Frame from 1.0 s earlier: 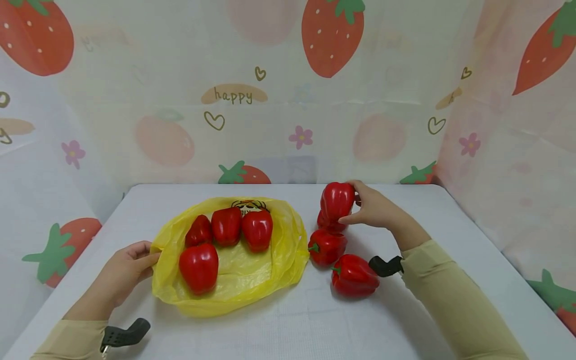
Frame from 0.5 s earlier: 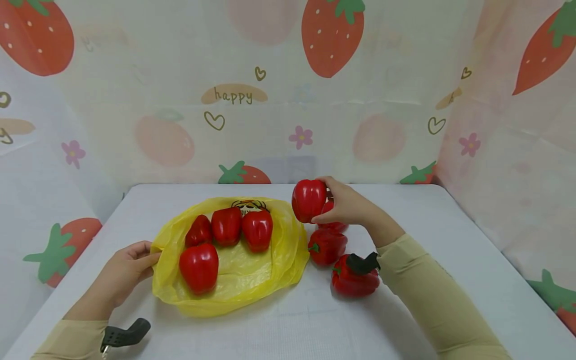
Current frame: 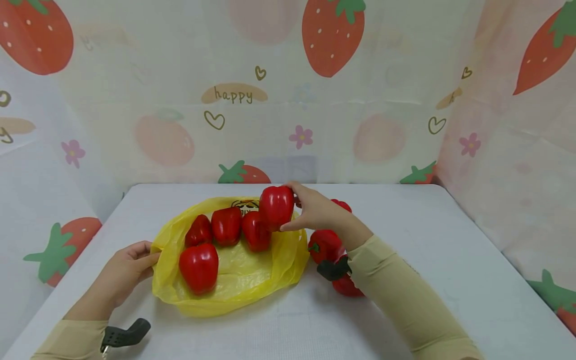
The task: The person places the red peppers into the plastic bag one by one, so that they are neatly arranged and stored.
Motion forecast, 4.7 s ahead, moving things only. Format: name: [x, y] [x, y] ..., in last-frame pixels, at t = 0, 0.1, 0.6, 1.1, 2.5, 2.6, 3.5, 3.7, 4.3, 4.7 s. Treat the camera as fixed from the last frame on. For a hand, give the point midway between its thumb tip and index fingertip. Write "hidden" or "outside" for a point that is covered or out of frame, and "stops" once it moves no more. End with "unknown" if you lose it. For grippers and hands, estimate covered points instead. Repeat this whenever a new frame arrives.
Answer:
red bell pepper: [276, 206] [270, 208] [250, 217] [234, 227] [226, 247] [225, 248] [223, 255] [223, 256] [224, 261] [226, 262]
right hand: [277, 206] [272, 207] [253, 215] [240, 224] [231, 242] [230, 244] [228, 249] [228, 251] stops

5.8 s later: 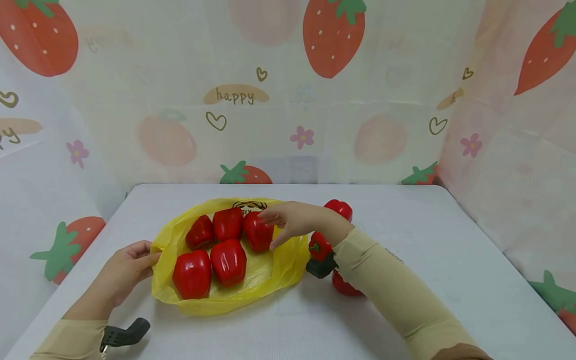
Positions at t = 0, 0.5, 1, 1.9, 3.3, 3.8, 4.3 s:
red bell pepper: [345, 285] [345, 285] [345, 285] [345, 285] [363, 279] [364, 280] [358, 278]
right hand: [263, 230] [295, 219] [318, 227] [339, 249] [358, 263] [360, 268] [359, 270]

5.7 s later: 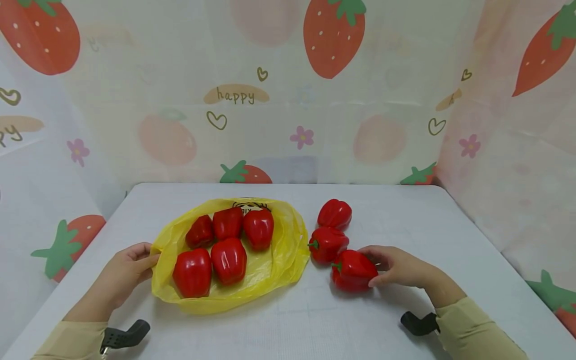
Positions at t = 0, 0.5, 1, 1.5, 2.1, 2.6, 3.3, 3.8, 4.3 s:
red bell pepper: [354, 271] [345, 257] [326, 245] [303, 239] [282, 242] [271, 241] [259, 240] [258, 248] [260, 252]
right hand: [352, 262] [344, 251] [326, 239] [305, 233] [285, 236] [273, 234] [259, 235] [266, 240] [269, 241]

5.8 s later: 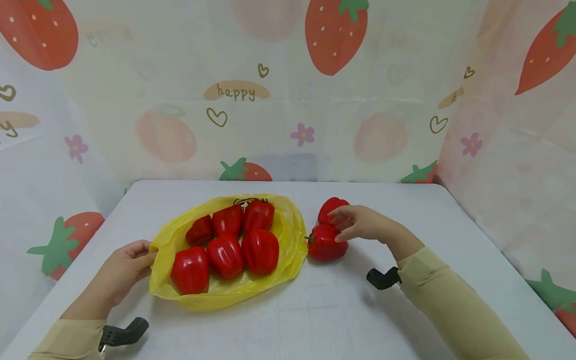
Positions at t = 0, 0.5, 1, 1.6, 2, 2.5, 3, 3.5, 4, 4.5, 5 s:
red bell pepper: [327, 243] [327, 243] [328, 243] [328, 243] [332, 233] [320, 214] [282, 209] [251, 213] [224, 223] [212, 225] [210, 220]
right hand: [326, 225] [327, 235] [327, 236] [329, 237] [334, 228] [323, 211] [287, 207] [257, 209] [234, 216] [221, 217] [219, 211]

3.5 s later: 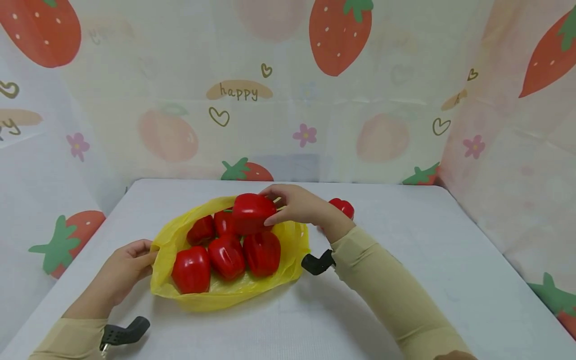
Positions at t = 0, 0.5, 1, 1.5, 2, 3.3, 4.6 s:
red bell pepper: [254, 214] [227, 223] [215, 225] [212, 220] [213, 224] stops
right hand: [259, 210] [236, 216] [223, 217] [221, 211] [225, 214] [273, 188] [334, 200]

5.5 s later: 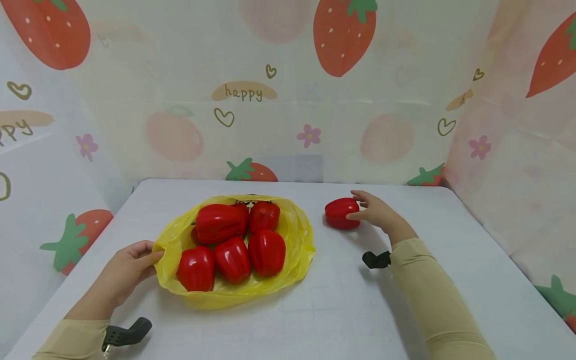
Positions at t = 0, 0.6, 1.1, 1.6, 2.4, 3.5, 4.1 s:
red bell pepper: [342, 213] [341, 215] [343, 215] [338, 203] [293, 205] [260, 211] [258, 214]
right hand: [341, 202] [340, 209] [342, 208] [337, 199] [295, 200] [263, 205] [265, 206]

